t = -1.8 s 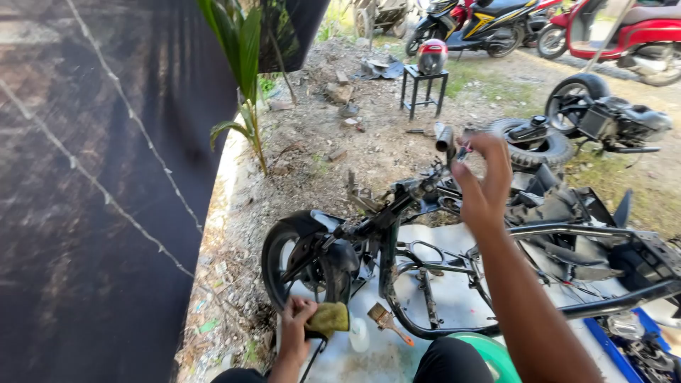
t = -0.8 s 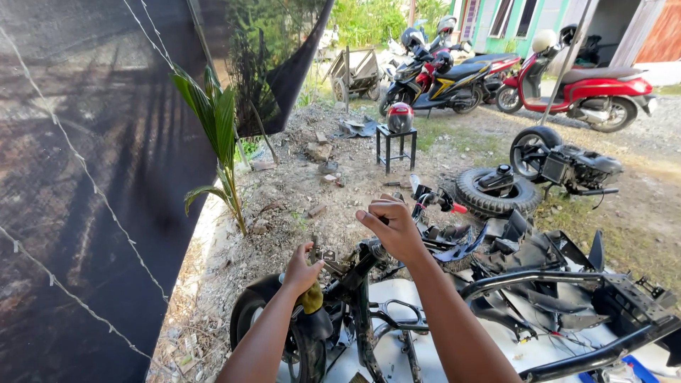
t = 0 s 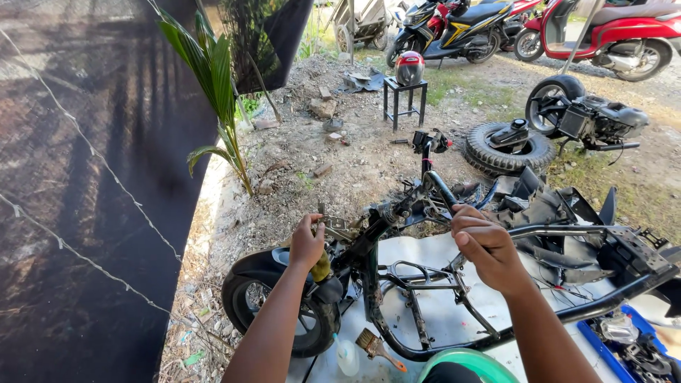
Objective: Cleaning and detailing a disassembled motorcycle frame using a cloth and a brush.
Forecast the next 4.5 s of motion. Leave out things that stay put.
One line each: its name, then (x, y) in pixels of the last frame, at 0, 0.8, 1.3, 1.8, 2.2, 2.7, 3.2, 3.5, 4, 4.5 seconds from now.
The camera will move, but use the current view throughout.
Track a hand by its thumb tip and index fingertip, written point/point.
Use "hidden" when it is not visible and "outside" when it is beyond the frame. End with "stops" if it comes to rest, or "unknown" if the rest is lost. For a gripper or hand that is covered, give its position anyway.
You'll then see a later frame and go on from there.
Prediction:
yellow-green cloth: (320, 267) (322, 273) (323, 280) (321, 283) (318, 291) outside (361, 330) (357, 273) (334, 270) (357, 289)
left hand: (322, 224)/(320, 217) (325, 229)/(323, 225) (327, 233)/(322, 226) (328, 239)/(323, 232) (322, 252)/(308, 237) outside/(304, 362) (304, 334)/(282, 315) (310, 343)/(276, 306) stops
right hand: (456, 235)/(469, 253) (535, 264)/(519, 259) (570, 261)/(555, 264) (568, 254)/(559, 259) (557, 263)/(552, 268) (335, 373)/(326, 368) (369, 332)/(357, 320) (359, 292)/(359, 267) (354, 301)/(326, 279) (369, 316)/(352, 300)

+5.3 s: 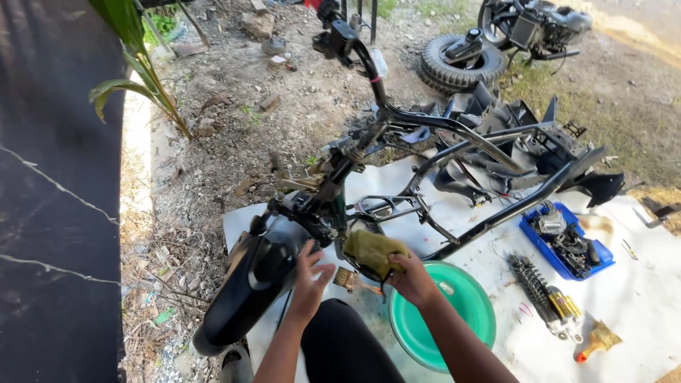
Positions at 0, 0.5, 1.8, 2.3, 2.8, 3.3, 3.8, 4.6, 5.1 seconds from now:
yellow-green cloth: (372, 251) (382, 266) (399, 217) stops
paintbrush with orange-tipped handle: (350, 281) (350, 281) (350, 281) (376, 266) (386, 256) (367, 261) (381, 261) (385, 244) (389, 233)
white spray bottle with teal nozzle: (324, 286) (324, 286) (324, 286) (324, 286) (324, 286) (328, 288) (320, 296) (301, 288) (305, 286)
left hand: (333, 267)/(310, 242) (373, 245)/(372, 253) (354, 257)/(339, 255) (356, 295)/(345, 308) (340, 297)/(319, 279) (346, 285)/(328, 271) (321, 272)/(321, 268) (304, 252)/(304, 261) (312, 265)/(312, 265)
right hand: (392, 256)/(384, 244) (383, 270)/(385, 257) (376, 289)/(382, 272) (389, 277)/(388, 273) (381, 257)/(387, 251) (378, 252)/(376, 256) (402, 236)/(394, 248) (398, 242)/(400, 233) (403, 234)/(400, 226)

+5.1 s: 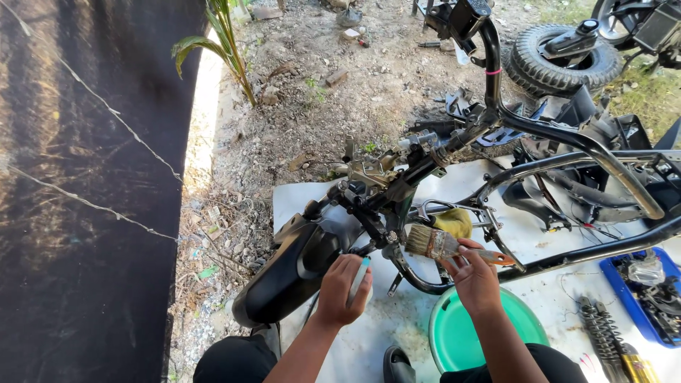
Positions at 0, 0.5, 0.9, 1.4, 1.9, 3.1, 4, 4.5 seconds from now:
paintbrush with orange-tipped handle: (449, 247) (412, 234) (385, 224) (371, 226) (374, 222) (355, 212) (370, 239) (367, 235)
white spray bottle with teal nozzle: (354, 293) (349, 297) (335, 295) (322, 289) (322, 295) (320, 300) stops
left hand: (367, 274)/(367, 273) (359, 283)/(353, 287) (340, 274)/(342, 274) (326, 265)/(327, 272) (326, 267)/(328, 272) stops
right hand: (465, 250)/(462, 241) (409, 246)/(406, 227) (380, 231)/(378, 222) (378, 242)/(369, 232) (374, 231)/(369, 226) (355, 217)/(352, 213) (374, 248)/(369, 244) (367, 243)/(362, 237)

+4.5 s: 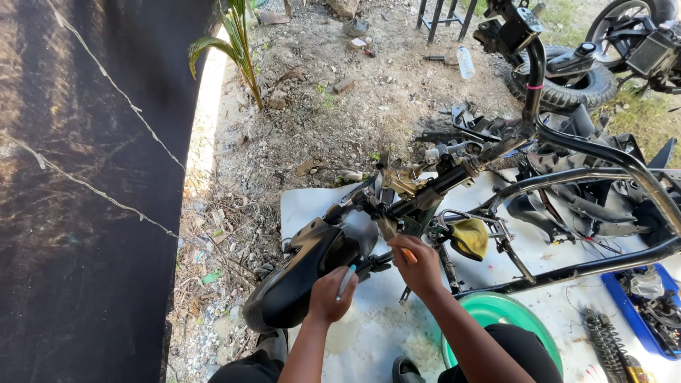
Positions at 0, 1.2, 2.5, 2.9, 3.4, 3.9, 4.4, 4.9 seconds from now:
paintbrush with orange-tipped handle: (397, 240) (416, 241) (424, 236) (433, 227) (423, 225) stops
white spray bottle with teal nozzle: (342, 306) (343, 306) (342, 307) (343, 305) (343, 305) (342, 307) (356, 292) (375, 288)
left hand: (355, 275)/(352, 282) (353, 275)/(351, 280) (352, 276)/(350, 282) (354, 277)/(351, 282) (354, 276)/(352, 281) (353, 278)/(351, 283) (371, 270)/(367, 274) (392, 257)/(386, 261)
right hand: (394, 248)/(390, 242) (418, 248)/(415, 246) (417, 234)/(416, 232) (418, 227)/(420, 225) (408, 224)/(417, 225) (407, 224)/(406, 223) (412, 220)/(416, 223) (411, 223)/(413, 224)

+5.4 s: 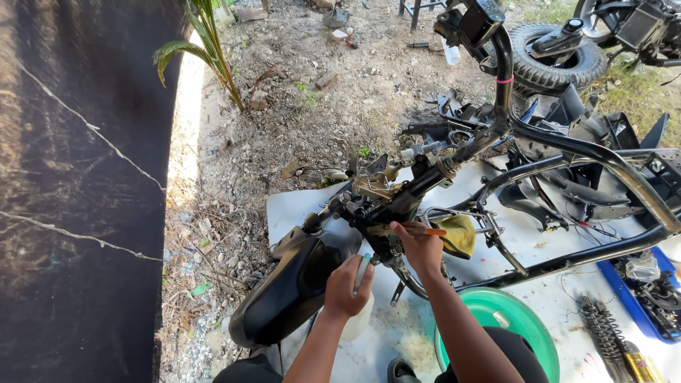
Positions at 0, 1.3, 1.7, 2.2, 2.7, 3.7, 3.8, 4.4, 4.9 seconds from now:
paintbrush with orange-tipped handle: (406, 230) (390, 248) (385, 233) (377, 232) (374, 236) (385, 213) (385, 217) (372, 219) (374, 235)
white spray bottle with teal nozzle: (358, 298) (349, 300) (342, 301) (334, 305) (334, 306) (336, 309) stops
left hand: (371, 265)/(366, 270) (352, 256)/(349, 267) (349, 260)/(345, 270) (344, 263)/(342, 271) (342, 264)/(339, 273) (349, 271)/(348, 276) (349, 271)/(347, 278) (354, 274)/(352, 279) (354, 272)/(353, 278)
right hand: (394, 224)/(402, 226) (372, 254)/(383, 236) (370, 241)/(378, 223) (360, 236)/(369, 223) (359, 242)/(368, 231) (375, 210)/(369, 204) (376, 216)/(370, 209) (367, 224)/(363, 221) (375, 245)/(368, 240)

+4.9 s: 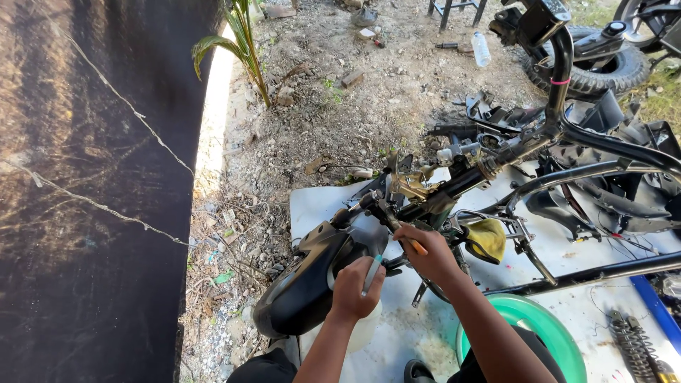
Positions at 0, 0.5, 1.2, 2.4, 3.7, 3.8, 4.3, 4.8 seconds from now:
paintbrush with orange-tipped handle: (402, 232) (394, 223) (406, 235) (407, 250) (438, 241) stops
white spray bottle with teal nozzle: (365, 304) (367, 298) (367, 299) (367, 302) (371, 315) (373, 314) (384, 295) (387, 299)
left hand: (381, 267)/(379, 273) (381, 271)/(377, 277) (381, 269)/(375, 275) (382, 270)/(377, 277) (388, 282)/(384, 285) (391, 281)/(386, 281) (399, 266)/(395, 269) (404, 266)/(397, 270)
right hand: (402, 242)/(396, 236) (390, 228)/(386, 222) (406, 245)/(401, 240) (408, 255)/(402, 251) (427, 245)/(426, 244) (427, 242)/(427, 240) (430, 246)/(432, 242) (429, 245)/(427, 245)

